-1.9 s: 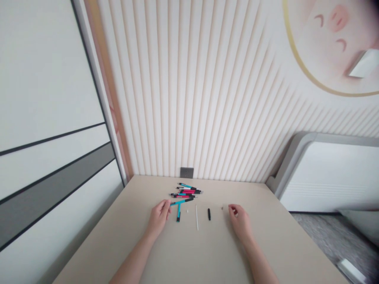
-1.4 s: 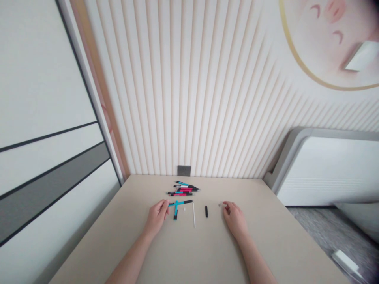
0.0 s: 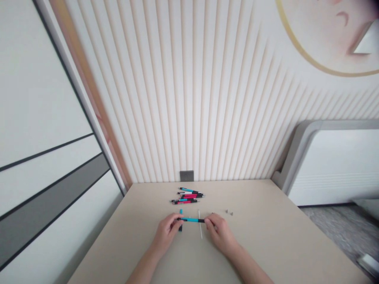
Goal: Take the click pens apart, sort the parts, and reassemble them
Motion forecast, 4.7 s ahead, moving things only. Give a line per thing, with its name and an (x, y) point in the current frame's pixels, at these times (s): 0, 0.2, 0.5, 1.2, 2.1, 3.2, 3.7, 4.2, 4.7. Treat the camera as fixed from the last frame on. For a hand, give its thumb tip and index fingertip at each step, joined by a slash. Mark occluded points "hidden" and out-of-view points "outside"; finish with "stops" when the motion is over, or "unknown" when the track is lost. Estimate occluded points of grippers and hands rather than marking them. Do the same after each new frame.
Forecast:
left hand: (182, 221)/(184, 219) (181, 221)/(183, 219) (182, 222)/(183, 223) (180, 221)/(182, 221) (182, 226)/(183, 224) (180, 224)/(181, 229) (184, 230)/(186, 228) (181, 222)/(182, 228) (181, 223)/(184, 227)
right hand: (206, 219)/(205, 228) (204, 221)/(204, 233) (205, 219)/(205, 229) (203, 224)/(200, 226) (205, 221)/(207, 237) (203, 226)/(201, 230) (204, 226)/(201, 235) (202, 228)/(197, 224) (202, 229)/(200, 223)

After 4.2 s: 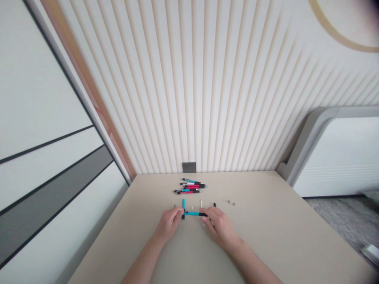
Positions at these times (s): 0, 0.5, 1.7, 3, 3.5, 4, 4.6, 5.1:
turquoise pen barrel with black clip: (192, 214) (193, 214) (192, 216) (189, 214) (198, 231) (201, 235) (172, 193) (169, 195)
black pen grip: (203, 215) (204, 216) (202, 217) hidden (217, 241) stops
left hand: (182, 211)/(184, 217) (183, 212)/(186, 216) (183, 213)/(185, 218) (181, 213)/(181, 221) (192, 228)/(190, 234) (199, 234)/(195, 235) (167, 200)/(167, 196) (166, 199)/(166, 197)
right hand: (203, 218)/(199, 214) (204, 218)/(202, 212) (203, 219)/(198, 217) (211, 239)/(208, 242) (208, 241)/(205, 231) (207, 237)/(207, 240) (217, 229)/(213, 229) (217, 230)/(214, 230)

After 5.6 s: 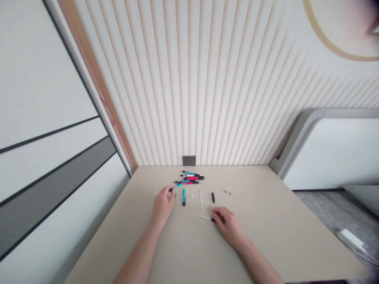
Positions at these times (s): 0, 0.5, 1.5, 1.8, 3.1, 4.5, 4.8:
turquoise pen barrel with black clip: (176, 187) (180, 190) (181, 194) (181, 193) (181, 195) (185, 195) (185, 195)
left hand: (174, 191)/(174, 189) (176, 193)/(178, 190) (184, 202)/(184, 199) (184, 200)/(185, 200) (183, 207)/(188, 201) stops
right hand: (215, 214)/(212, 215) (214, 215)/(211, 216) (214, 214)/(211, 216) (214, 214)/(211, 216) (199, 201)/(197, 203) (201, 197)/(199, 198) (218, 221)/(215, 216)

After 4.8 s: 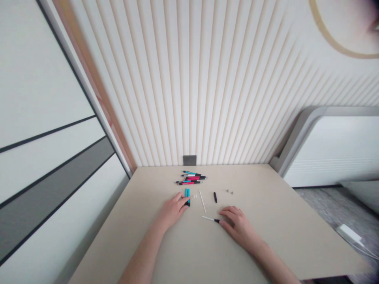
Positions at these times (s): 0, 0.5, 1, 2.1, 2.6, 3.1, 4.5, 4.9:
black pen grip: (218, 222) (220, 220) (222, 217) (230, 219) (230, 218) (230, 218) (224, 190) (223, 194)
white ink refill: (209, 219) (210, 219) (210, 213) (212, 199) (211, 197) (206, 195) (207, 200) (207, 200)
white ink refill: (203, 201) (203, 201) (203, 201) (203, 201) (204, 192) (204, 193) (206, 199) (206, 199)
small metal spring: hidden hidden hidden (223, 215) (222, 214) (222, 214) (177, 187) (174, 192)
left hand: (186, 206)/(191, 200) (202, 219)/(204, 215) (200, 214)/(201, 217) (214, 209)/(213, 204) (213, 210)/(218, 205) (210, 209)/(214, 207) (176, 189)/(177, 192) (173, 194)/(172, 198)
right hand: (221, 221)/(218, 216) (221, 223)/(218, 222) (226, 220)/(217, 215) (227, 216)/(223, 217) (227, 216)/(223, 217) (226, 216)/(224, 217) (219, 190)/(217, 190) (219, 193)/(218, 193)

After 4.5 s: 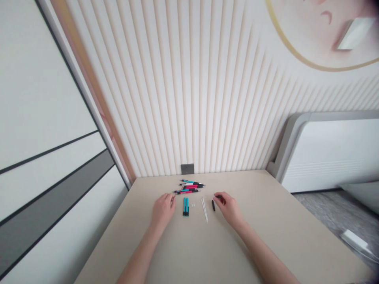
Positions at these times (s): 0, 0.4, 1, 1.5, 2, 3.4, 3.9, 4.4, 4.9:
black pen grip: (220, 198) (221, 203) (217, 204) stops
small metal spring: (175, 196) (172, 203) (174, 206) hidden hidden hidden hidden hidden hidden
left hand: (174, 198)/(175, 201) (171, 204)/(170, 208) (174, 207)/(176, 200) (175, 207)/(179, 203) stops
right hand: (215, 198)/(214, 198) (217, 201)/(216, 201) (215, 206)/(214, 199) (215, 208)/(212, 201) (215, 212)/(210, 205) stops

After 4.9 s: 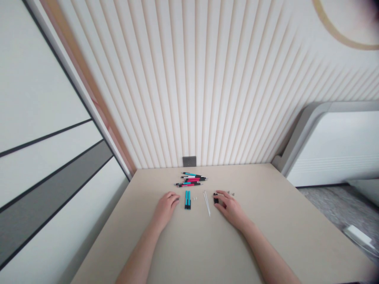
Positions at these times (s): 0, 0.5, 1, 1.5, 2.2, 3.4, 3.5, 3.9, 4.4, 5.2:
turquoise click pen with black grip: hidden hidden hidden hidden (188, 183) (186, 184) (186, 184) (184, 185) (196, 204) (198, 206)
left hand: (178, 201)/(181, 199) (178, 201)/(181, 200) (178, 201)/(182, 200) (178, 201)/(181, 200) (178, 201)/(181, 198) (177, 187)/(180, 186) (177, 187)/(179, 187) (177, 186)/(177, 188) (182, 204)/(184, 203) (186, 208)/(188, 207)
right hand: (217, 204)/(213, 199) (209, 217)/(205, 214) (207, 213)/(204, 211) (206, 212)/(204, 211) (206, 213)/(204, 212) (210, 212)/(207, 215) (210, 212)/(207, 216) (209, 212)/(207, 216) (217, 204)/(211, 203) (213, 207)/(211, 204)

